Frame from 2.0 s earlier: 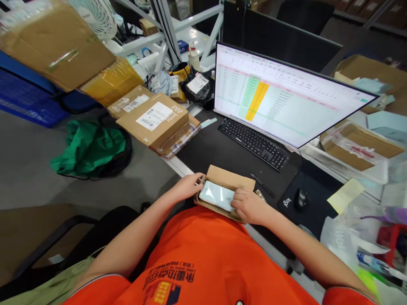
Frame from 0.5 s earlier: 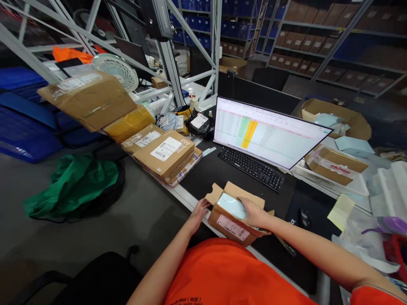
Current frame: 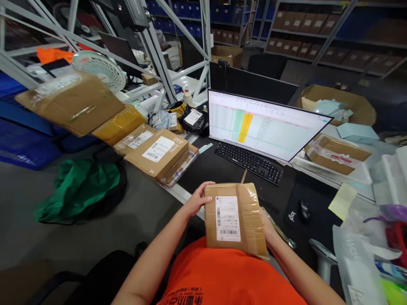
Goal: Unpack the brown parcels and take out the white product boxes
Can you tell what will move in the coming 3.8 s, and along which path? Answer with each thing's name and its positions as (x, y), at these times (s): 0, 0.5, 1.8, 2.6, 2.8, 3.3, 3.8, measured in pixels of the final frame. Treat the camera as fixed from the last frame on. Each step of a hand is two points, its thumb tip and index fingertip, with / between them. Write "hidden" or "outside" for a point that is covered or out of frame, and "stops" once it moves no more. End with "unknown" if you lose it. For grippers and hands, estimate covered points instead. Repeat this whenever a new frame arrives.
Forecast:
brown cardboard parcel with shipping label: (234, 219) (228, 209) (217, 198) stops
white shrink-wrapped product box: (254, 207) (286, 212) (250, 211) (259, 219) (261, 217) (261, 204) (263, 213)
grey handheld barcode scanner: (323, 256) (323, 256) (327, 257) (305, 229) (329, 235) (329, 248) (341, 256)
left hand: (214, 196)/(214, 182) (209, 197)/(209, 184) (239, 201)/(236, 195) (255, 213)/(249, 196) (255, 211)/(249, 197) (248, 202)/(245, 193) (239, 200)/(240, 192)

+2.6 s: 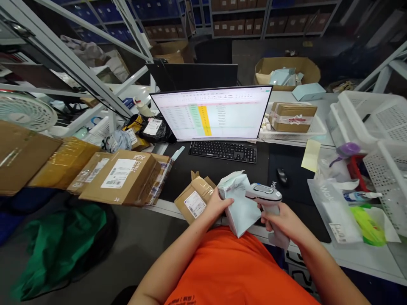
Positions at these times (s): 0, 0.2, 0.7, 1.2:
white shrink-wrapped product box: (239, 203) (240, 201) (238, 189) (239, 198)
grey handheld barcode scanner: (267, 200) (297, 194) (302, 205) (308, 209)
left hand: (233, 200)/(227, 186) (233, 199)/(226, 186) (224, 193)/(222, 185) (210, 196)/(215, 185)
right hand: (262, 212)/(261, 207) (284, 203)/(289, 200) (291, 201)/(300, 194) (258, 199)/(256, 191)

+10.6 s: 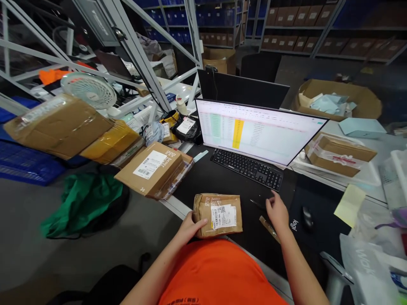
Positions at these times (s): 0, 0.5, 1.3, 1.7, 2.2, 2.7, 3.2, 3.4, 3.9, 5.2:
small taped brown parcel with white lettering: (218, 214) (225, 205) (230, 218) (222, 227) (214, 215) (214, 218) (211, 218) (216, 215) (213, 219) (208, 230)
grey handheld barcode scanner: (336, 272) (335, 272) (281, 246) (343, 282) (342, 288) stops
thin black utility knife: (258, 204) (258, 204) (258, 204) (258, 204) (261, 208) (210, 206) (190, 218) (207, 227) (252, 223) (240, 216)
left hand: (207, 220)/(199, 212) (214, 211)/(206, 199) (215, 232)/(212, 202) (199, 228)/(209, 201) (197, 205)/(195, 200) (201, 209)/(190, 201) (200, 210)/(188, 201) (200, 209)/(189, 200) (212, 230)/(217, 217) (204, 247)/(208, 246)
right hand: (270, 201)/(273, 192) (323, 268)/(327, 273) (279, 259)/(277, 251) (332, 284)/(342, 296) (268, 217)/(267, 208) (227, 210)/(223, 202) (217, 216)/(215, 214) (237, 229)/(230, 221) (260, 229)/(257, 219) (227, 222)/(232, 212)

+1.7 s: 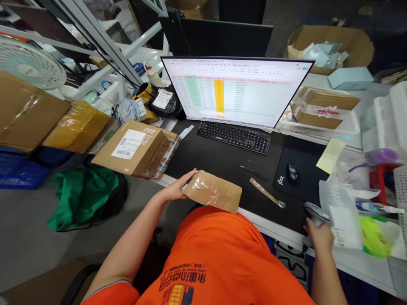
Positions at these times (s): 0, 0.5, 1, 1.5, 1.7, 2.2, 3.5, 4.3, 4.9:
small taped brown parcel with white lettering: (213, 191) (205, 183) (205, 185) (202, 186) (206, 183) (202, 186) (199, 196) (202, 195) (194, 170)
thin black utility knife: (254, 172) (247, 169) (196, 172) (180, 183) (197, 188) (240, 180) (227, 177) (249, 179) (220, 199)
left hand: (192, 196)/(198, 171) (185, 176)/(184, 173) (191, 180)/(180, 175) (190, 181)/(179, 175) (190, 180)/(179, 174) (203, 195)/(207, 183) (197, 209)/(201, 208) (202, 185)/(203, 179) (184, 167)/(176, 153)
right hand: (308, 218)/(316, 225) (256, 177)/(255, 171) (214, 175)/(211, 169) (205, 181)/(203, 181) (224, 189)/(219, 185) (246, 187)/(244, 179) (216, 186)/(222, 178) (256, 186)/(253, 179) (229, 203)/(227, 196)

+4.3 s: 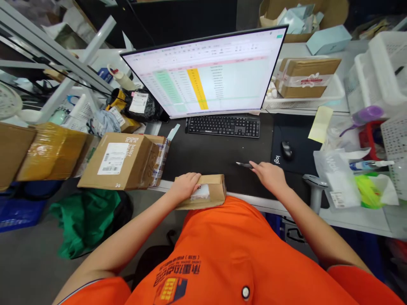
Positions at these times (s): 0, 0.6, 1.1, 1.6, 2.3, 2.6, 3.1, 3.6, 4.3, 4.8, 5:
small taped brown parcel with white lettering: (202, 191) (183, 173) (179, 175) (173, 175) (164, 176) (166, 174) (166, 175) (186, 178) (165, 165) stops
white product box with black logo: (201, 192) (201, 192) (201, 192) (201, 192) (179, 171) (180, 170) (184, 169) (232, 161) (200, 171) (199, 177) (201, 178)
thin black utility knife: (245, 165) (223, 190) (213, 184) (250, 168) (257, 170) stops
left hand: (200, 183)/(200, 176) (178, 168)/(165, 156) (177, 168)/(166, 157) unknown
right hand: (253, 171)/(249, 164) (229, 194)/(226, 187) (215, 187)/(213, 181) (250, 172)/(251, 169) (196, 185)/(197, 174) (185, 183)/(196, 173) (192, 184)/(198, 173) (243, 175)/(246, 163) (267, 151)/(275, 143) (280, 154)/(285, 146) (280, 154)/(285, 146)

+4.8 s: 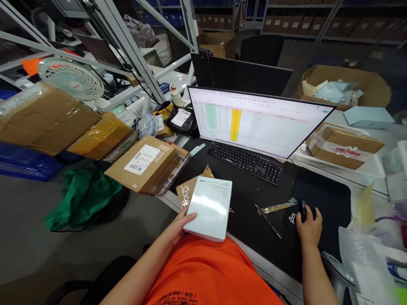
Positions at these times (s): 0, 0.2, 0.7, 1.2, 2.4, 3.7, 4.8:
small taped brown parcel with white lettering: (189, 188) (189, 188) (189, 188) (189, 188) (189, 188) (201, 200) (194, 201)
white product box with black logo: (209, 208) (212, 210) (210, 208) (235, 206) (260, 221) hidden hidden
grey handheld barcode scanner: (339, 274) (339, 274) (339, 274) hidden (338, 253) (333, 245) (333, 245)
left hand: (196, 213)/(196, 201) (196, 214)/(197, 200) (195, 214)/(196, 199) (222, 216)/(217, 191) (245, 225)/(239, 203) (196, 227)/(196, 209) (191, 226)/(193, 217)

